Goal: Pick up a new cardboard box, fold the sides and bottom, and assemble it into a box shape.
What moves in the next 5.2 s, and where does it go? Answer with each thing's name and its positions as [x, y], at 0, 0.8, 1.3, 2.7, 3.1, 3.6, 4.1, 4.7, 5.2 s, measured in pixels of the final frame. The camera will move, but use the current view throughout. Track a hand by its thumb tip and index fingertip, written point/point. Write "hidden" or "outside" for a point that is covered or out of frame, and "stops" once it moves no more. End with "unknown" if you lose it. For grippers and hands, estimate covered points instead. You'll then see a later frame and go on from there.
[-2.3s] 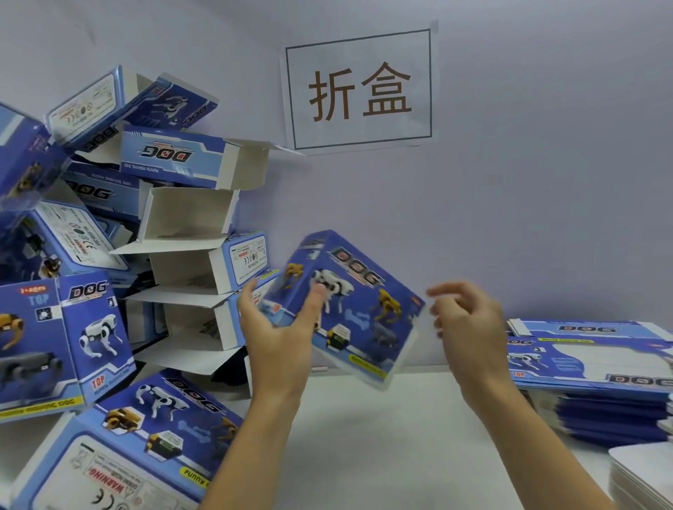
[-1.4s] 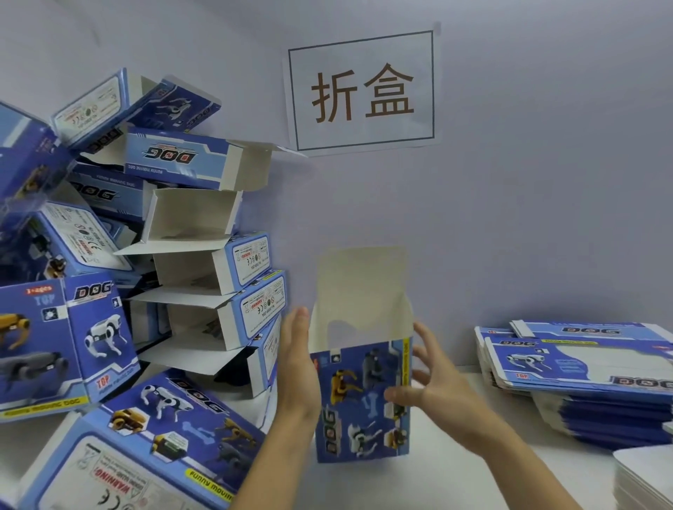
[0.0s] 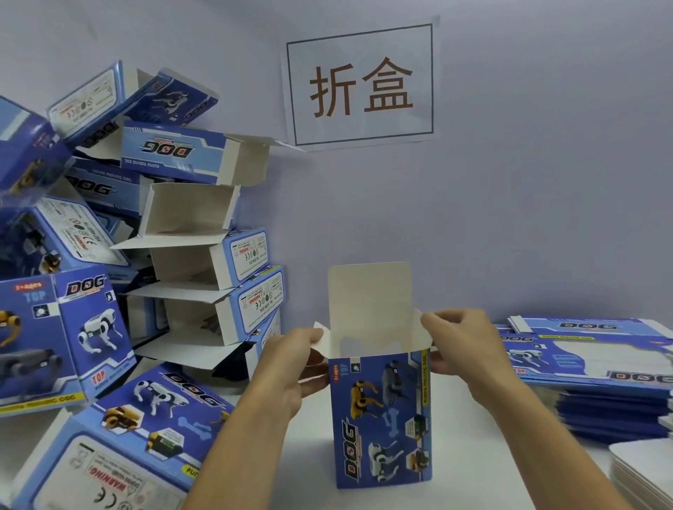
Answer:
blue robot dog toy box: [381, 410] [384, 410] [384, 410] [370, 412] [392, 411] [407, 427] [475, 442] [435, 450] [440, 451]
left hand: [318, 338]/[316, 342] [319, 340]/[329, 353] [321, 329]/[333, 328] [365, 337]/[331, 325] [392, 357]/[366, 323] [393, 352]/[392, 359] [337, 292]/[393, 327] [356, 308]/[356, 278] [360, 309]/[367, 295]
right hand: [420, 315]/[417, 322] [437, 330]/[434, 339] [434, 335]/[400, 343] [372, 361]/[373, 350] [401, 342]/[389, 345] [486, 301]/[440, 309] [454, 300]/[447, 311] [410, 301]/[399, 281] [413, 309]/[397, 288]

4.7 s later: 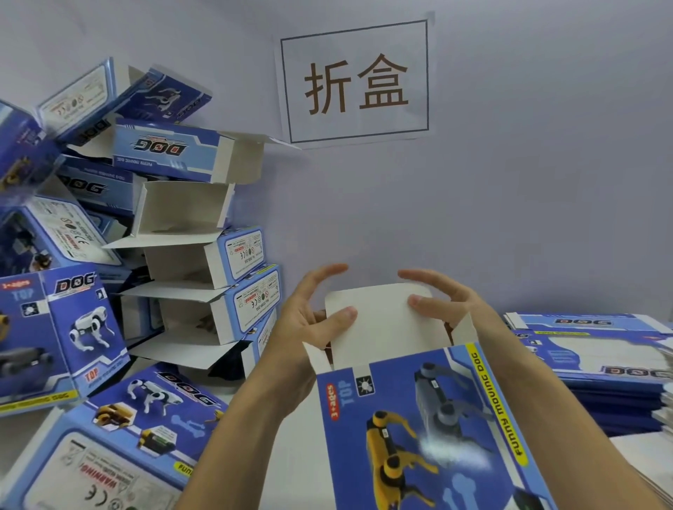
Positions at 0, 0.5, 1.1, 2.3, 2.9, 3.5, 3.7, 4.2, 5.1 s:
blue robot dog toy box: [431, 447] [436, 448] [426, 444] [413, 427] [366, 386] [401, 354] [399, 359] [403, 356] [401, 324]
left hand: [352, 306]/[351, 275] [355, 307]/[362, 293] [348, 308]/[353, 290] [374, 315]/[389, 306] [328, 308]/[323, 294] [372, 335]/[370, 328] [374, 338]/[366, 345] [374, 334]/[375, 346] [392, 368]/[361, 330]
right hand: [405, 298]/[395, 278] [409, 306]/[393, 286] [404, 304]/[392, 282] [482, 256]/[468, 263] [414, 326]/[367, 332] [428, 313]/[400, 319] [433, 318]/[396, 327] [413, 332]/[396, 338] [434, 325]/[408, 324]

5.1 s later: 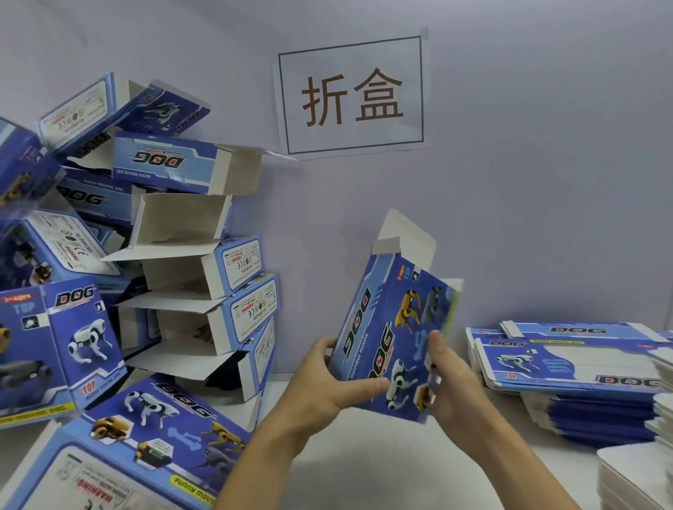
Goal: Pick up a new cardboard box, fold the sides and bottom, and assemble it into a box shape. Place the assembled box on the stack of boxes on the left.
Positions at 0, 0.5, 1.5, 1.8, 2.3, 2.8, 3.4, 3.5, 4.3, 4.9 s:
blue robot dog toy box: [395, 334] [408, 337] [398, 347] [412, 333] [217, 46] [141, 69] stops
blue robot dog toy box: [587, 353] [587, 353] [587, 353] [587, 353] [587, 353] [587, 353] [587, 353] [587, 353] [567, 336] [593, 329]
stack of flat blue box blanks: [585, 395] [585, 395] [585, 395] [585, 395] [585, 395] [585, 395] [585, 395] [585, 395] [564, 359] [577, 359]
left hand: [387, 379]/[357, 341] [406, 396]/[364, 342] [388, 367]/[348, 319] [402, 353]/[363, 320] [202, 29]/[209, 86] [249, 100]/[239, 89] [390, 402]/[406, 394] [381, 398]/[397, 391] [492, 340]/[498, 363] [508, 358]/[503, 362]
right hand: [429, 335]/[404, 334] [421, 346]/[405, 336] [410, 365]/[386, 357] [420, 333]/[398, 343] [434, 351]/[394, 359] [407, 368]/[390, 369] [483, 356]/[501, 325] [485, 383]/[505, 351] [509, 369]/[518, 331] [505, 363]/[506, 331]

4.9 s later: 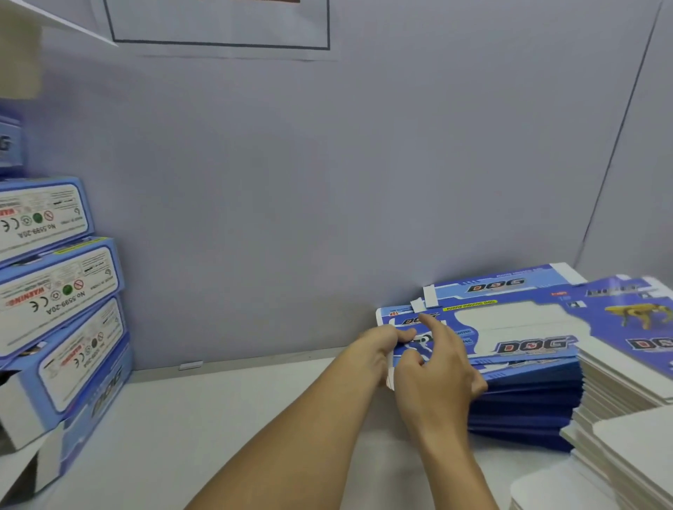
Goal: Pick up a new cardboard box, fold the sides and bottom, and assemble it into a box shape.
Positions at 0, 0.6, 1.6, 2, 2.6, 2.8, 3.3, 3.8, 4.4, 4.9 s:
blue robot dog toy box: [520, 321] [413, 338] [257, 379] [260, 367] [248, 366] [244, 367] [58, 408] [31, 316] hidden hidden
stack of flat blue box blanks: [505, 381] [425, 399] [269, 443] [272, 430] [263, 421] [256, 423] [185, 473] stops
left hand: [420, 338]/[414, 341] [310, 357]/[308, 360] [241, 337]/[197, 310] [322, 461]/[314, 353] [294, 381]/[297, 342] [296, 384]/[297, 346] [238, 346]/[262, 321] [303, 328]/[332, 325] [157, 300]/[152, 266] [206, 294]/[253, 280]
right hand: [414, 353]/[418, 312] [389, 340]/[383, 302] [425, 360]/[409, 366] [416, 361]/[404, 359] [407, 352]/[401, 346] [405, 358]/[395, 351] [432, 338]/[424, 316] [320, 283]/[310, 278] [330, 295]/[317, 267] [287, 328]/[251, 341]

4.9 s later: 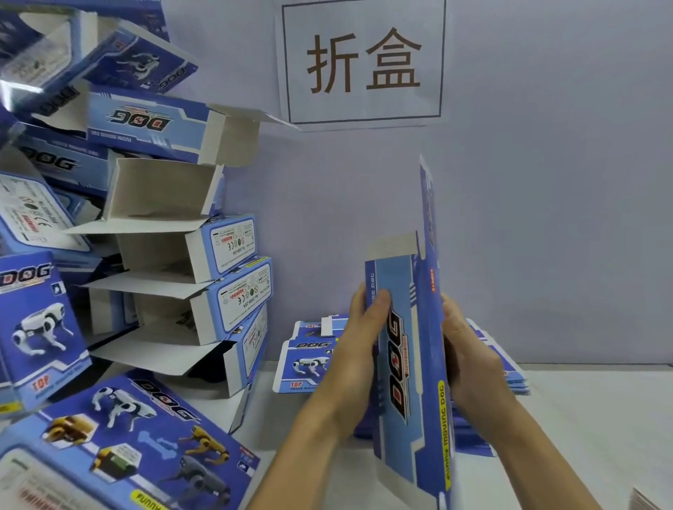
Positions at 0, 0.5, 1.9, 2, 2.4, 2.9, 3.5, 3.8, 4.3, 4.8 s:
blue robot dog toy box: [410, 363] [386, 346] [411, 333] [410, 334] [414, 355] [408, 363] [415, 359] [418, 361] [416, 380] [419, 386]
left hand: [397, 294]/[403, 290] [384, 288]/[384, 286] [401, 297]/[384, 295] [403, 296]/[382, 295] [409, 300]/[382, 289] [385, 280]/[364, 247] [393, 272]/[377, 258] [380, 262]/[378, 252] [343, 248]/[369, 266] [352, 262]/[365, 254]
right hand: [426, 327]/[397, 335] [450, 292]/[442, 271] [427, 296]/[434, 256] [435, 296]/[443, 257] [430, 296]/[445, 264] [414, 308]/[455, 245] [431, 282]/[452, 227] [441, 285]/[435, 252] [475, 247]/[410, 265] [451, 261]/[444, 246]

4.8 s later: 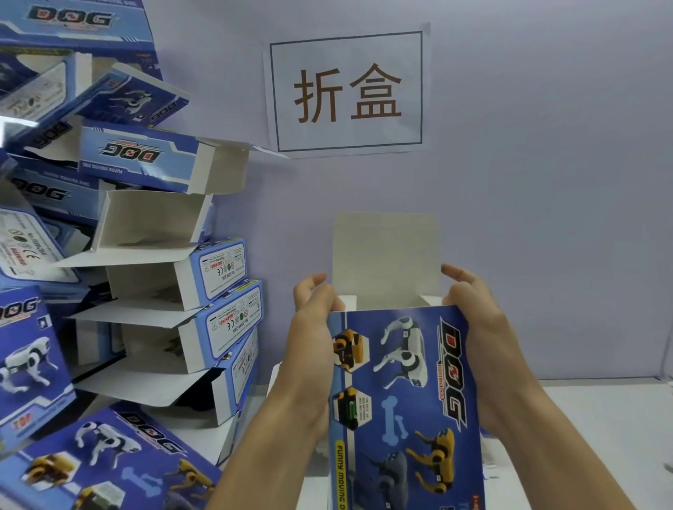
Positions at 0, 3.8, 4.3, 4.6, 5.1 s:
blue robot dog toy box: [404, 412] hidden [384, 393] [378, 389] [412, 391]
left hand: [336, 289]/[349, 280] [292, 294]/[293, 294] [383, 297]/[349, 266] [378, 294]/[361, 285] [407, 286]/[376, 268]

